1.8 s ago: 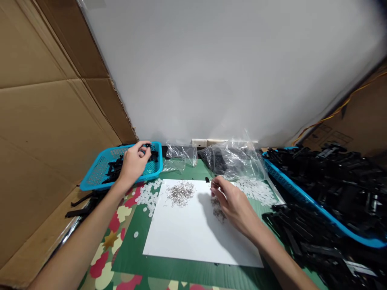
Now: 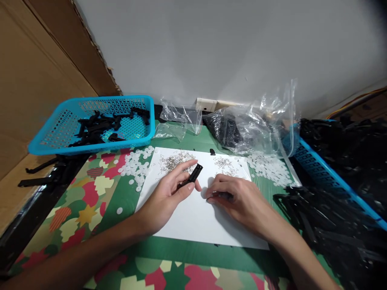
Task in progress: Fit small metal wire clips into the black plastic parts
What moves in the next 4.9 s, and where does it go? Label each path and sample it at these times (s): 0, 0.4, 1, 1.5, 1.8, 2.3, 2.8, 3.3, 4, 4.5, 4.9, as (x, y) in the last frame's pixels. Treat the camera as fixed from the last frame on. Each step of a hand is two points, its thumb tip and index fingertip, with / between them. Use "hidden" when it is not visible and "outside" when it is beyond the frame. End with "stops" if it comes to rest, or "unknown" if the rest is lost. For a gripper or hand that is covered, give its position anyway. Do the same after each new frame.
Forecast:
long black plastic part: (194, 175) (193, 182) (196, 181) (193, 182) (193, 185) (195, 189) (197, 192) (203, 213) (194, 213) (195, 213) (198, 214)
left hand: (197, 182)/(197, 161) (195, 179)/(193, 181) (199, 187)/(200, 197) (199, 187)/(194, 197) (196, 186)/(194, 197) (201, 193)/(203, 184) (184, 171)/(189, 185) (197, 184)/(201, 199) (194, 185)/(199, 198) (195, 186)/(202, 197) (197, 186)/(200, 200)
right hand: (213, 195)/(206, 200) (213, 189)/(210, 195) (206, 191)/(195, 188) (208, 193)/(200, 195) (208, 193)/(204, 196) (212, 181)/(210, 184) (212, 184)/(212, 187) (200, 205)/(199, 206) (203, 193)/(202, 195) (202, 195)/(203, 201) (203, 196)/(203, 201)

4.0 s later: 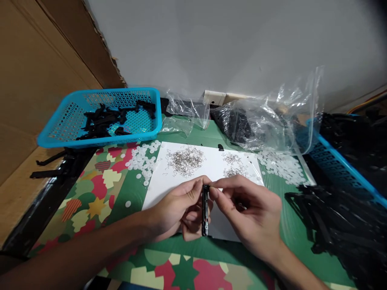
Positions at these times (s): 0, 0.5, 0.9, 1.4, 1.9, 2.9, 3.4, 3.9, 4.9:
long black plastic part: (205, 209) (205, 210) (209, 210) (210, 211) (209, 187) (209, 178) stops
left hand: (204, 181)/(209, 193) (205, 182)/(212, 193) (208, 182)/(209, 196) (207, 181)/(208, 196) (200, 176)/(204, 179) (201, 189)/(208, 183) (199, 191)/(204, 191) (200, 191)/(201, 194) (196, 189)/(200, 193)
right hand: (215, 189)/(213, 191) (214, 192)/(215, 197) (213, 192)/(214, 198) (215, 193)/(220, 205) (214, 194)/(209, 177) (233, 175)/(222, 176) (217, 173)/(215, 187) (214, 177)/(212, 191) (229, 144)/(226, 161)

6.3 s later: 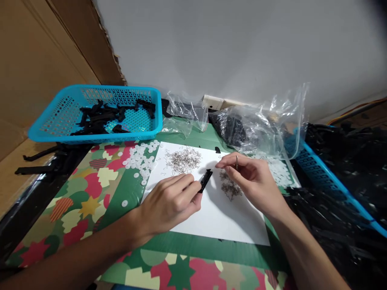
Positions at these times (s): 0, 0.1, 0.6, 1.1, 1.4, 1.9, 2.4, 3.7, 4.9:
thin metal pin tool: (237, 163) (237, 163) (241, 175) hidden hidden hidden hidden hidden hidden
left hand: (198, 190)/(198, 192) (197, 190)/(199, 193) (197, 190)/(197, 196) (200, 193)/(200, 196) (200, 196)/(199, 199) (200, 196)/(197, 201) stops
right hand: (226, 166)/(218, 168) (223, 166)/(217, 165) (217, 173)/(215, 172) (216, 173)/(215, 172) (214, 171)/(213, 171) (214, 170)/(212, 171) (214, 172)/(209, 173) (212, 175)/(209, 177) (214, 170)/(211, 171)

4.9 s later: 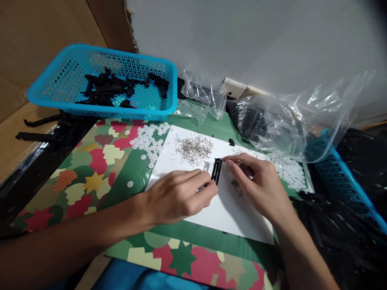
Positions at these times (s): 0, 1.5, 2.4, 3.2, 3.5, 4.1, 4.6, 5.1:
long black plastic part: (216, 172) (226, 176) (224, 182) (228, 181) (228, 181) (222, 180) (222, 178) (222, 176)
left hand: (207, 185)/(207, 193) (209, 182)/(221, 181) (210, 189)/(223, 183) (215, 194)/(222, 186) (211, 194)/(222, 186) (212, 189)/(219, 183) (211, 189)/(219, 185) (211, 188)/(220, 182)
right hand: (229, 162)/(223, 163) (247, 168)/(239, 173) (239, 180)/(239, 189) (243, 189)/(245, 197) (243, 186)/(252, 196) (235, 181)/(243, 193) (244, 166)/(236, 170) (244, 157)/(233, 160)

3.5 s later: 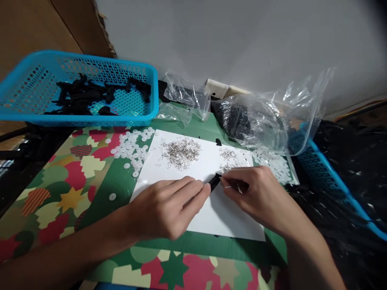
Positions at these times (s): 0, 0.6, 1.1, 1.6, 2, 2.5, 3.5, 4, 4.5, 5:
long black plastic part: (213, 183) (210, 182) (209, 180) (208, 177) (208, 177) (209, 177) (206, 173) (207, 172) (205, 173) (202, 172)
thin metal pin tool: hidden hidden hidden (230, 154) (214, 172) (217, 180) hidden hidden (224, 159) (227, 160)
left hand: (198, 198)/(207, 189) (198, 193)/(205, 186) (197, 193)/(205, 188) (197, 191)/(206, 184) (196, 190)/(205, 184) (197, 187)/(204, 182) (193, 186)/(203, 181) (192, 185)/(204, 179) (195, 186)/(205, 182) (197, 187)/(208, 180)
right hand: (230, 186)/(238, 195) (222, 181)/(231, 193) (229, 166)/(222, 170) (228, 157)/(219, 161) (218, 172)/(213, 173) (217, 173)/(215, 178) (228, 163)/(217, 159) (226, 161)/(223, 161) (222, 165)/(216, 166) (222, 164)/(218, 170)

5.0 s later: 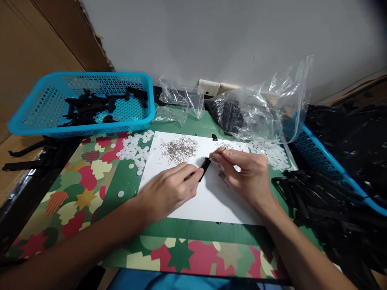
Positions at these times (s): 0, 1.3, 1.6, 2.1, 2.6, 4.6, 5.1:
long black plastic part: (204, 168) (336, 219) hidden hidden hidden hidden hidden
thin metal pin tool: (221, 151) (374, 246) (360, 227) hidden hidden hidden hidden
left hand: (196, 179)/(206, 172) (187, 170)/(194, 162) (182, 157)/(188, 153) (109, 93)/(119, 92) unknown
right hand: (217, 156)/(214, 162) (368, 239)/(354, 227) (349, 228)/(342, 213) (254, 181)/(238, 169) (236, 166)/(222, 162) stops

